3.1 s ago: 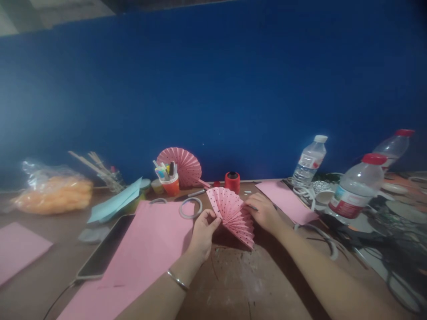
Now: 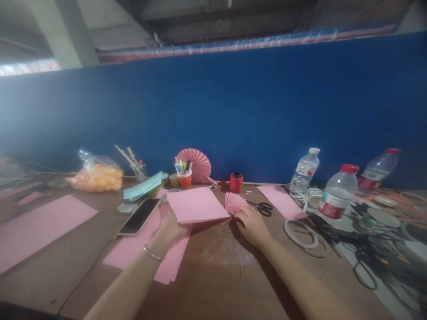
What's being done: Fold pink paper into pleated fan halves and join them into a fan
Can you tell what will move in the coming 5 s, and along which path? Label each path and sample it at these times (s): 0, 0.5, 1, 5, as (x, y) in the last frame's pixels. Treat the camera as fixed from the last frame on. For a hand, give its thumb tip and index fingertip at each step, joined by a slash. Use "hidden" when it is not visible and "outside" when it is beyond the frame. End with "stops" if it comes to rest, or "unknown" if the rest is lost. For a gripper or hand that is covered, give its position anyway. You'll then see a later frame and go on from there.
stack of square pink paper: hidden hidden (204, 196) (226, 173)
right hand: (239, 220)/(236, 220) (220, 241)/(215, 242) (204, 218)/(202, 203) (187, 216)/(191, 219)

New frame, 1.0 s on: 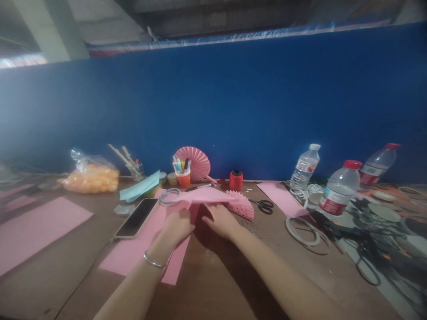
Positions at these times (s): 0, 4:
stack of square pink paper: (204, 196) (226, 172)
left hand: (190, 222)/(190, 219) (183, 210)/(184, 207)
right hand: (205, 218)/(202, 202) (187, 216)/(191, 219)

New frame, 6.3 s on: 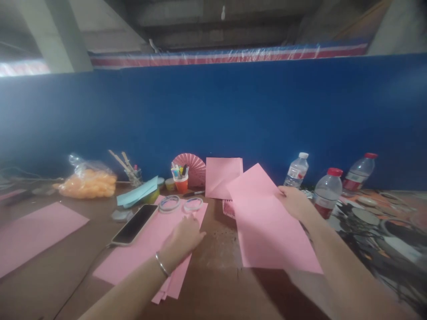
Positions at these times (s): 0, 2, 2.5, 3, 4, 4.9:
small pleated pink fan half with dots: (228, 209) (228, 209) (221, 221) (182, 202) stops
long pink paper sheet: (270, 224) hidden (276, 229) (257, 241) (243, 262) (240, 263)
left hand: (204, 233)/(196, 225) (157, 200)/(158, 203) (212, 221)/(214, 218) (175, 205)/(176, 197) (211, 221)/(216, 215) (229, 243)/(232, 224)

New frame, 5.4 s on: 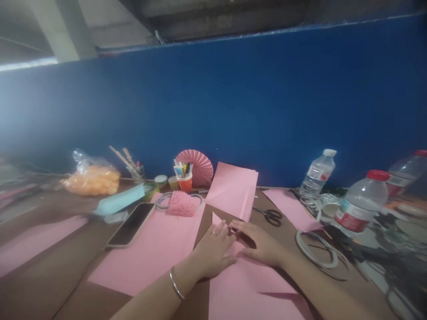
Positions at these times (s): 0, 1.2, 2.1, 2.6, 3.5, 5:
left hand: (238, 260)/(239, 236) (227, 243)/(225, 221) (224, 239)/(223, 219) (225, 240)/(223, 219) (223, 241)/(222, 215) (221, 237)/(223, 219)
right hand: (243, 255)/(233, 224) (243, 254)/(231, 234) (243, 258)/(230, 235) unknown

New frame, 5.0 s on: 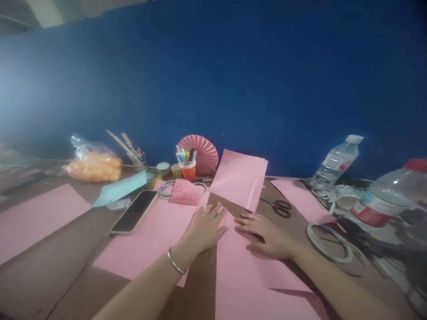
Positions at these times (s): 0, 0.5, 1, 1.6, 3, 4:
long pink paper sheet: (255, 272) (256, 271) (254, 271) (227, 276) (257, 226) (265, 226)
left hand: (226, 227)/(228, 209) (226, 228)/(225, 207) (225, 226)/(224, 206) (222, 223)/(223, 201) (252, 173)/(261, 156) (259, 179)/(267, 165)
right hand: (251, 248)/(236, 227) (251, 249)/(236, 228) (252, 248)/(236, 228) (239, 229)/(236, 213) (269, 150)/(261, 149) (279, 153)/(275, 160)

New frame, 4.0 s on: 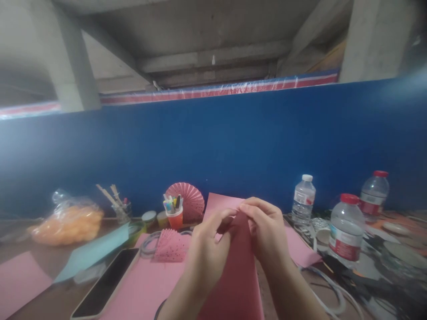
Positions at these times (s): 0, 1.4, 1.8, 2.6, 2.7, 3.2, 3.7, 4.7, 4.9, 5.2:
long pink paper sheet: (238, 276) (237, 272) (238, 272) (234, 269) (235, 269) (237, 269) (236, 268) (232, 256) (236, 259) (234, 243)
left hand: (232, 228)/(236, 215) (231, 225)/(233, 215) (232, 226)/(234, 214) (230, 238)/(235, 216) (229, 239)/(234, 216) (230, 238)/(233, 212) (228, 232)/(233, 211) (217, 220)/(212, 211) (218, 221)/(213, 211) (217, 221)/(216, 211)
right hand: (241, 206)/(239, 211) (241, 201)/(240, 206) (241, 202)/(243, 209) (250, 195)/(250, 203) (252, 195)/(251, 202) (256, 194)/(257, 196) (248, 197)/(247, 199) (237, 228)/(241, 231) (238, 226)/(241, 228) (243, 217)/(242, 216)

